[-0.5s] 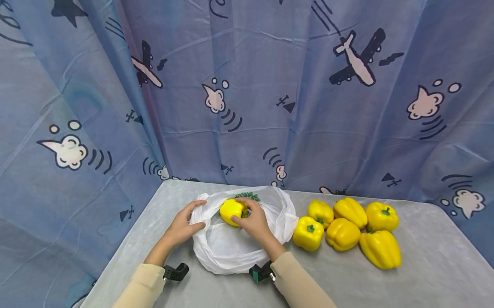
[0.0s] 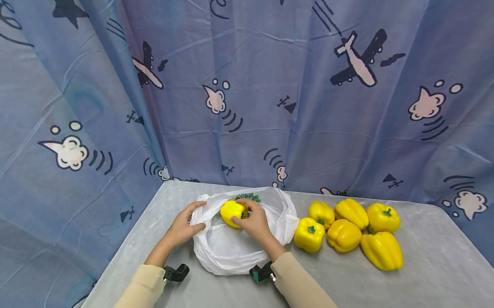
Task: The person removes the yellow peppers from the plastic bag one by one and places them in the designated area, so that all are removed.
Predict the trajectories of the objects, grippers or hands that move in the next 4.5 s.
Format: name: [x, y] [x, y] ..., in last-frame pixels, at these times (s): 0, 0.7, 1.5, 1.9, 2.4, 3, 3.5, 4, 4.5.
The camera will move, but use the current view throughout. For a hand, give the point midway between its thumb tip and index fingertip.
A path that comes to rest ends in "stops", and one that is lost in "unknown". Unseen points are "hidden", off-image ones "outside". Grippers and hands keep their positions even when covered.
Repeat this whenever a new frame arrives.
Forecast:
yellow bell pepper: [233, 213] [233, 213] [251, 217] [266, 225] [285, 239] [299, 251] [303, 257] [301, 262] [300, 264]
right hand: [242, 209] [242, 208] [262, 214] [278, 222] [298, 237] [312, 248] [316, 253] [313, 258] [311, 260]

